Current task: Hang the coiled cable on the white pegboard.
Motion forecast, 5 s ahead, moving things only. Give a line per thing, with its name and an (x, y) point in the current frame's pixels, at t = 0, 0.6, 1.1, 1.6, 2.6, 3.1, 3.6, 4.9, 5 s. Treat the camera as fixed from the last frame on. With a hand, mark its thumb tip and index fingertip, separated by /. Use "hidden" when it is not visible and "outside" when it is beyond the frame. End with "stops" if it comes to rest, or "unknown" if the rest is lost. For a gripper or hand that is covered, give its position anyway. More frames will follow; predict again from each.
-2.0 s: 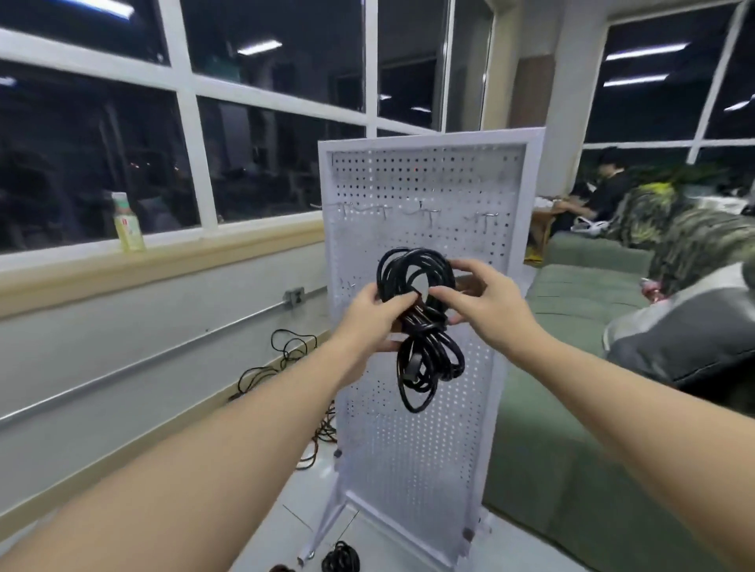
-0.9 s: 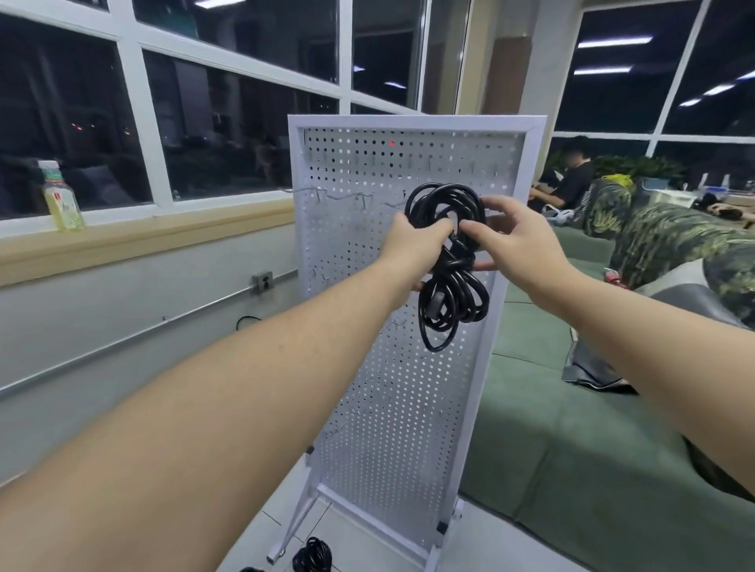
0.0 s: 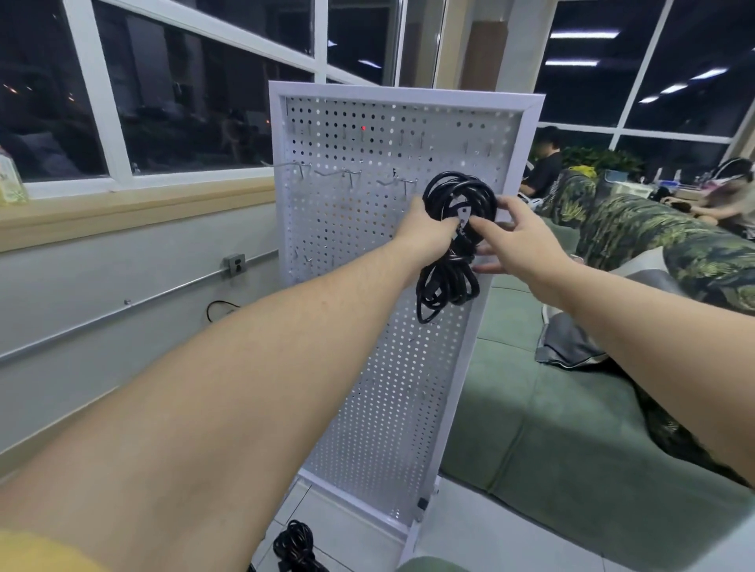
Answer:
coiled black cable: (297, 550) (297, 550) (297, 550) (296, 559) (269, 422) (337, 244) (386, 219) (409, 233) (409, 233)
left hand: (458, 217)/(439, 209) (377, 317)/(371, 295) (245, 484)/(249, 481) (272, 554)/(273, 551) (250, 398)/(238, 372) (303, 212)/(293, 177) (354, 179)/(358, 154) (252, 422)/(261, 418) (228, 477)/(236, 468)
right hand: (473, 217)/(480, 199) (401, 331)/(429, 309) (280, 490)/(286, 483) outside/(301, 547) (273, 380)/(283, 354) (343, 199)/(339, 177) (395, 164)/(392, 146) (296, 464)/(300, 464) (270, 508)/(274, 508)

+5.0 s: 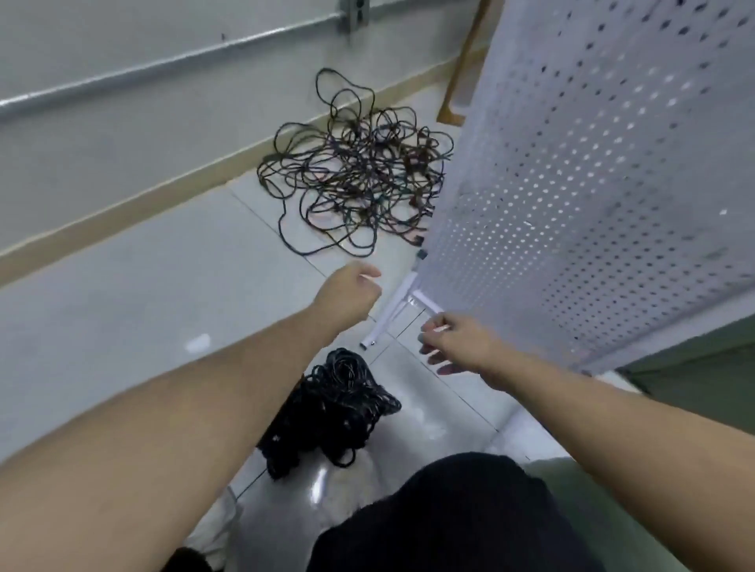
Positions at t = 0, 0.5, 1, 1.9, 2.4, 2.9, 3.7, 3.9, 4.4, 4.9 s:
coiled black cable: (357, 383) (361, 384) (362, 336) hidden hidden outside stops
slim coiled black cable: hidden hidden hidden hidden hidden hidden (362, 385) (365, 388) (377, 290) outside
left hand: (374, 289)/(380, 279) (341, 363)/(336, 358) (361, 310)/(364, 294) unknown
right hand: (421, 337)/(425, 338) (355, 374)/(358, 363) (368, 320)/(371, 307) unknown

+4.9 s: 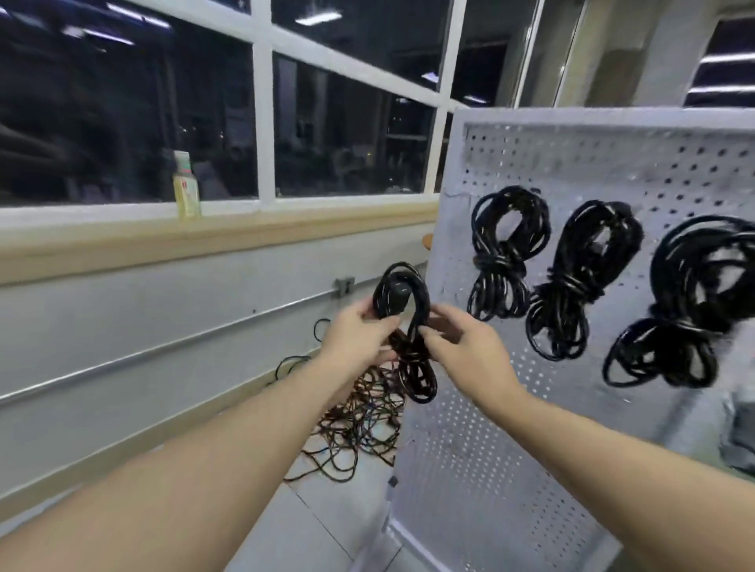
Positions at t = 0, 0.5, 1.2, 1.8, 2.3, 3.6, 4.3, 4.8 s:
slim coiled black cable: (407, 333) (441, 234) (448, 248) hidden hidden (454, 244) stops
small coiled black power cord: hidden hidden hidden outside outside (410, 351) (425, 346) (425, 346)
left hand: (401, 319)/(399, 299) (435, 196)/(422, 166) (420, 245)/(415, 223) (296, 560)/(300, 551) outside (399, 341)/(411, 338) (395, 383)/(393, 374) outside
right hand: (424, 331)/(413, 307) (464, 197)/(464, 171) (440, 282)/(446, 250) outside/(328, 568) outside (417, 352)/(424, 326) (417, 442)/(437, 401) outside

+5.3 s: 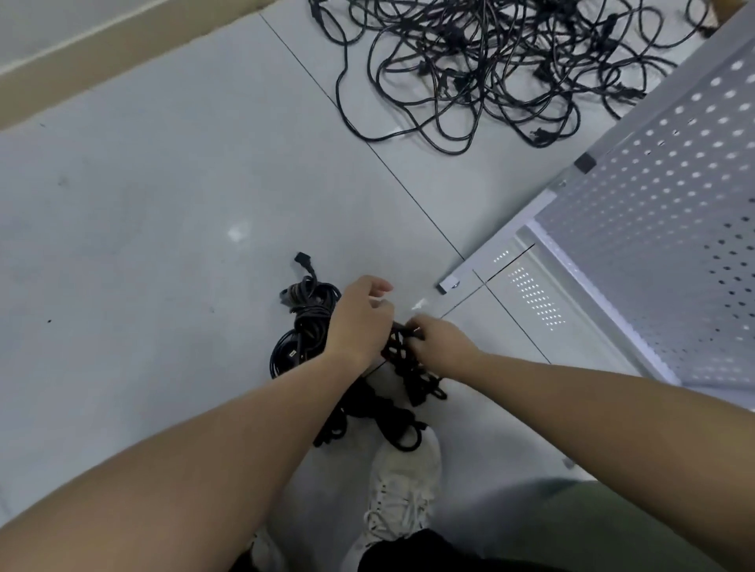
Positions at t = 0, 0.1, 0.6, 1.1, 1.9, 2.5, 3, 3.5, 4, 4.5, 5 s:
small coiled black power cord: (413, 363) (423, 333) (697, 231) hidden hidden hidden hidden hidden hidden hidden hidden
thick coiled black power cord: (307, 324) (307, 324) (307, 324) (307, 324) (307, 324) (307, 324) (307, 324) (323, 323) (396, 250) hidden hidden
left hand: (380, 304)/(390, 289) (396, 293)/(393, 275) outside/(744, 54) unknown
right hand: (408, 339)/(406, 335) (427, 319)/(428, 318) outside unknown

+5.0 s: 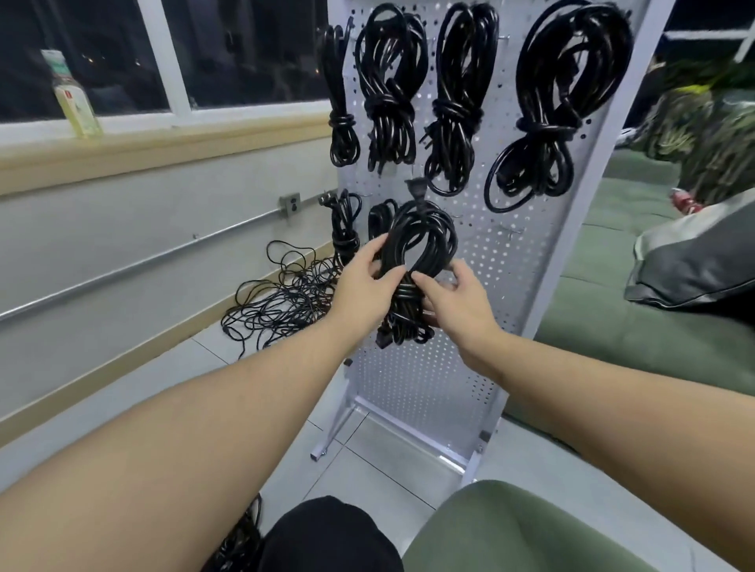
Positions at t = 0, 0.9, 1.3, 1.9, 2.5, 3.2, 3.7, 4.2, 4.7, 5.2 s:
thick coiled black power cord: (413, 271) (416, 246) (425, 246) (433, 253) hidden hidden (430, 243) stops
coiled black cable: (280, 557) (280, 557) (280, 557) (280, 557) (280, 557) (270, 504) (322, 376) (451, 322) (487, 281) (474, 309)
left hand: (401, 271)/(391, 237) (401, 244)/(398, 218) (409, 242)/(409, 214) (412, 263)/(409, 242) (251, 474)/(260, 465) (231, 471)/(232, 470) (311, 361)/(307, 352) (449, 304)/(453, 284) (485, 259)/(494, 247) (440, 314)/(430, 290)
right hand: (415, 273)/(423, 264) (417, 247)/(429, 233) (431, 248)/(440, 238) (429, 283)/(445, 268) (292, 486)/(299, 481) (270, 521)/(277, 507) (307, 399)/(330, 380) (454, 332)/(460, 308) (493, 287)/(504, 266) (445, 376)/(470, 371)

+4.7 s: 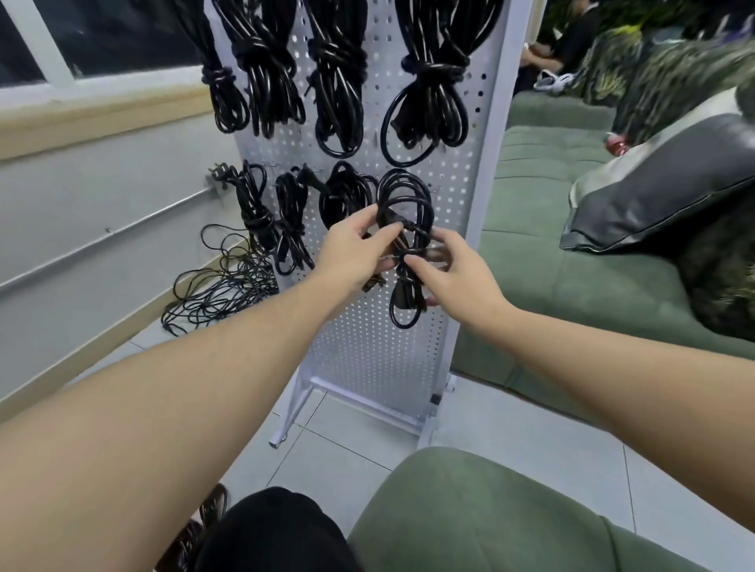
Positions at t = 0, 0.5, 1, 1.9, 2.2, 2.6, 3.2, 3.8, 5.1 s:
small coiled black cable: (186, 528) (186, 528) (186, 528) (199, 482) (228, 406) (292, 348) (324, 335) (335, 325) (335, 325)
coiled black cable: outside outside outside outside outside outside outside outside (188, 405)
left hand: (396, 224)/(405, 210) (358, 289)/(348, 264) (177, 480)/(177, 473) (181, 474)/(171, 466) (227, 405)/(230, 397) (285, 350)/(290, 341) (314, 340)/(315, 330) (182, 478)/(180, 469) (181, 400)/(183, 372)
right hand: (407, 254)/(418, 230) (370, 353)/(403, 342) (231, 470)/(239, 456) (207, 467)/(203, 447) (233, 395)/(225, 367) (297, 344)/(294, 304) (320, 340)/(329, 300) (233, 483)/(239, 471) (184, 398)/(191, 388)

